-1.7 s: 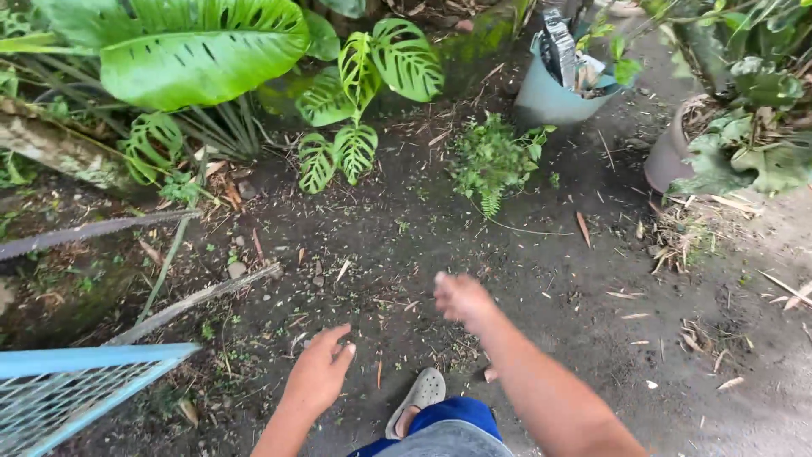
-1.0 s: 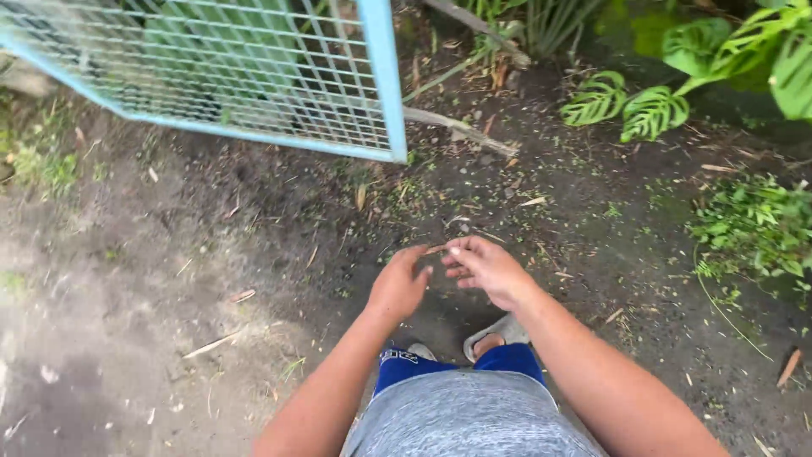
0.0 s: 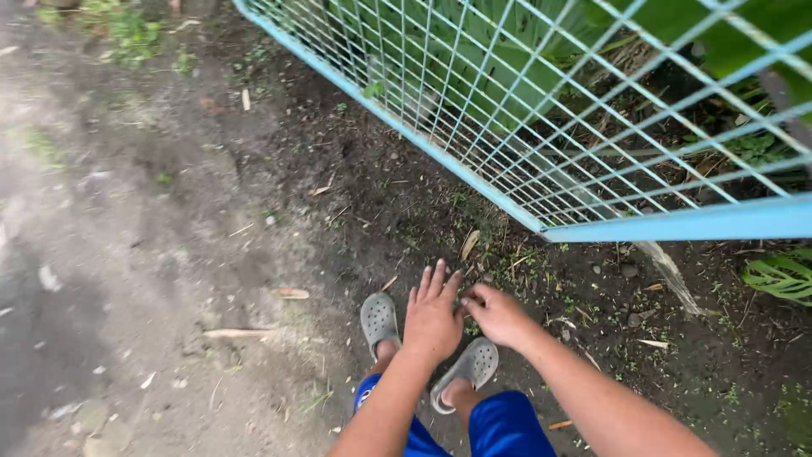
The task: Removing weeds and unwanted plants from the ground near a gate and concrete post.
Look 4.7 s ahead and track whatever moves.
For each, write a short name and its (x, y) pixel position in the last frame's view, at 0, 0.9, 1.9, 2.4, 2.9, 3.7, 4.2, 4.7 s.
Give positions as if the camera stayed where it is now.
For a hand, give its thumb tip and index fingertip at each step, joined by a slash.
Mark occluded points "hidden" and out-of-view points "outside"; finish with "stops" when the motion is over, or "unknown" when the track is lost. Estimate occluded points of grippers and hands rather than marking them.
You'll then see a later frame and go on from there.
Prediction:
bunch of weeds with a twig: (462, 302) (440, 226) (427, 210) (430, 220) (399, 239) (395, 239) (391, 238) (382, 235)
small green weed sprigs: hidden (460, 194) (460, 194) (462, 190) (465, 186) (459, 220) (417, 223) (424, 229)
left hand: (465, 304)/(458, 265) (445, 222)/(446, 229) (429, 207)/(424, 212) (435, 223)/(435, 221) (415, 262)/(418, 260) (410, 259)/(414, 257) (406, 243)/(407, 240) (390, 233)/(388, 229)
right hand: (462, 296)/(465, 292) (457, 221)/(455, 223) (448, 218)/(453, 222) (459, 193)/(462, 190) (464, 190)/(472, 189) (458, 221)/(461, 218) (421, 221)/(414, 212) (432, 233)/(424, 224)

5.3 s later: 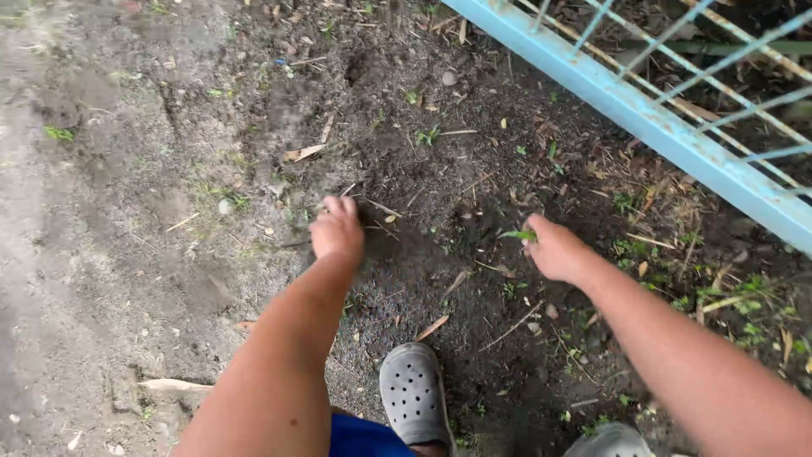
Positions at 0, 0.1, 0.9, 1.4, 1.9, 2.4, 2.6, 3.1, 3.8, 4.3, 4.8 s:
bunch of weeds with a twig: (324, 228) (318, 229) (460, 246) (517, 254) (557, 285) (566, 309) (568, 302) (556, 303) (569, 309) (562, 304) (560, 296)
small green weed sprigs: (519, 235) (533, 249) (575, 315) (606, 298) (756, 296) (777, 272) (734, 286) (713, 288) (641, 236) (606, 253) (639, 285)
left hand: (346, 221)/(336, 202) (342, 217)/(334, 213) (542, 243)/(539, 225) (605, 279)/(601, 255) (619, 318)/(622, 298) (606, 326)/(599, 312) (614, 322)/(609, 303) (599, 320)/(600, 303) (554, 317)/(557, 299) (545, 306)/(550, 288) (543, 301)/(544, 294)
right hand: (527, 241)/(533, 241) (549, 258)/(542, 245) (584, 325)/(582, 311) (601, 312)/(604, 300) (729, 301)/(764, 292) (761, 281)/(761, 278) (728, 308)/(723, 301) (702, 291)/(706, 299) (624, 245)/(634, 257) (602, 271)/(604, 278) (645, 300)/(641, 297)

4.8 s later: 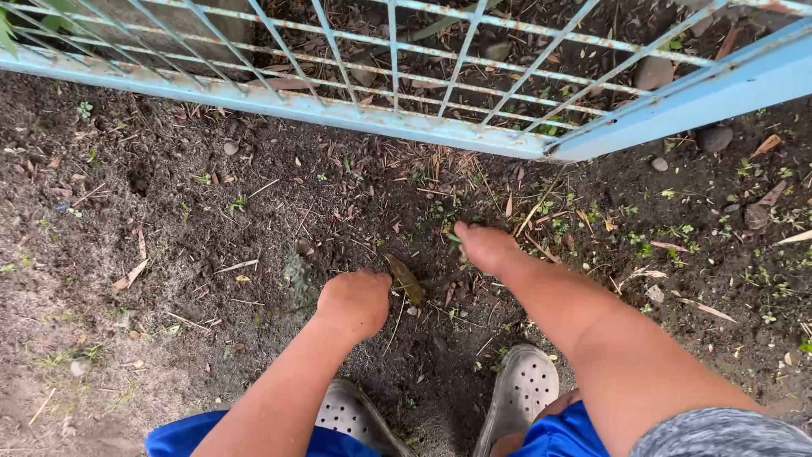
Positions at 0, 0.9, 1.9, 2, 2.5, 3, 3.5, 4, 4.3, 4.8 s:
bunch of weeds with a twig: (384, 284) (388, 276) (404, 276) (405, 275) (414, 277) (415, 275) (429, 271) (427, 273) (425, 272) (420, 275)
small green weed sprigs: (453, 237) (431, 293) (504, 227) (500, 241) (568, 202) (550, 182) (552, 193) (539, 237) (584, 202) hidden
left hand: (370, 297)/(375, 289) (369, 277)/(372, 264) (390, 275)/(393, 267) (391, 275)/(394, 267) (407, 276)/(402, 268) (412, 274)/(404, 271) (429, 267)/(422, 263) (427, 269)/(418, 265) (425, 269)/(415, 265) (415, 281)/(410, 267)
right hand: (469, 245)/(467, 243) (442, 292)/(441, 297) (509, 244)/(514, 241) (498, 253)/(507, 244) (568, 212)/(577, 205) (554, 189)/(556, 187) (542, 201)/(536, 195) (540, 250)/(564, 263) (578, 198)/(593, 207) (587, 167)/(595, 162)

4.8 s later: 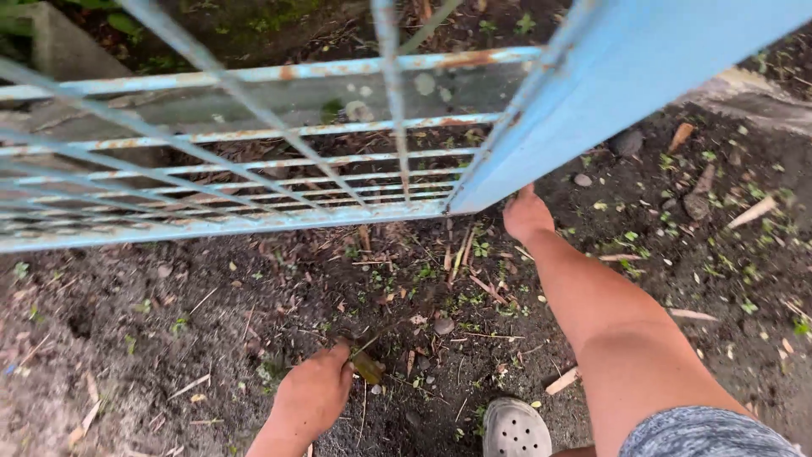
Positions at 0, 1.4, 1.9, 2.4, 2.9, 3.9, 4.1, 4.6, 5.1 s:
blue metal mesh gate: (304, 114) (304, 114) (304, 114) (304, 114) (304, 114) (304, 114) hidden hidden outside
bunch of weeds with a twig: (353, 358) (285, 420) (279, 398) (285, 374) outside hidden hidden hidden hidden
small green weed sprigs: hidden (340, 244) (318, 336) (281, 346) hidden hidden hidden hidden hidden
left hand: (346, 368)/(343, 352) (283, 442)/(291, 424) (304, 383)/(302, 370) (273, 386)/(271, 374) outside unknown
right hand: (514, 197)/(524, 188) (343, 254)/(344, 241) (330, 343)/(320, 328) (282, 363)/(288, 354) outside unknown

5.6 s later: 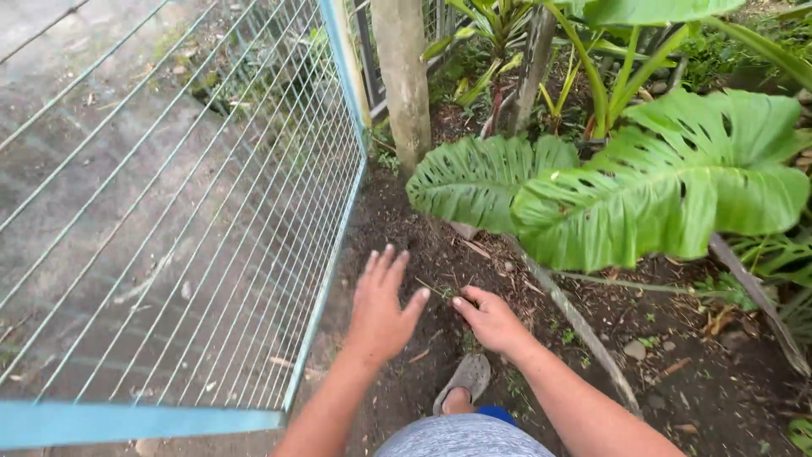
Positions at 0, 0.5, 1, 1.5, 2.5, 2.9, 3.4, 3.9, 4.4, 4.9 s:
bunch of weeds with a twig: (448, 297) (464, 207) (417, 136) (443, 198) (455, 195) (443, 175) (443, 188) (440, 195) (458, 187) (438, 191)
broad-leaved green weed: hidden hidden (463, 159) (463, 159) (472, 169) (452, 156) (451, 175) (445, 182) hidden hidden
left hand: (422, 291)/(398, 250) (416, 221)/(400, 203) (411, 161)/(405, 154) (412, 153)/(412, 152) (435, 173)/(435, 175) (429, 182)/(435, 190) (435, 187)/(439, 200) (429, 194)/(433, 203) (448, 186)/(453, 194) (431, 185)/(435, 190)
right hand: (457, 303)/(451, 305) (470, 209)/(468, 215) (423, 134)/(425, 137) (449, 199)/(453, 203) (463, 191)/(468, 194) (436, 184)/(437, 184) (444, 190)/(445, 197) (472, 213)/(469, 212) (451, 194)/(451, 199) (471, 190)/(477, 190)

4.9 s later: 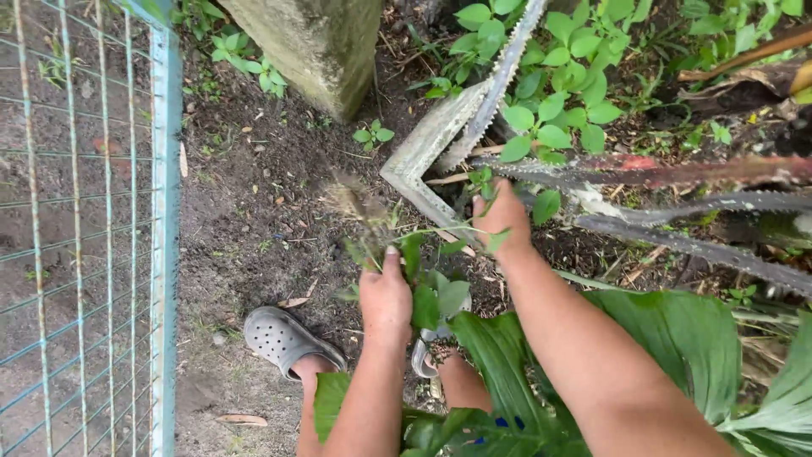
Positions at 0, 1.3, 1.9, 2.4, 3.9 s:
bunch of weeds with a twig: (412, 269) (226, 96) (204, 58) (311, 268) hidden
pale green leafy weed: (249, 61) (249, 61) (197, 12) hidden hidden
left hand: (391, 249)/(400, 254) (259, 68)/(256, 57) (224, 35)/(223, 38) (286, 240)/(295, 249) unknown
right hand: (477, 202)/(488, 190) (493, 144)/(496, 140) (416, 181)/(405, 166) (350, 210)/(352, 211) unknown

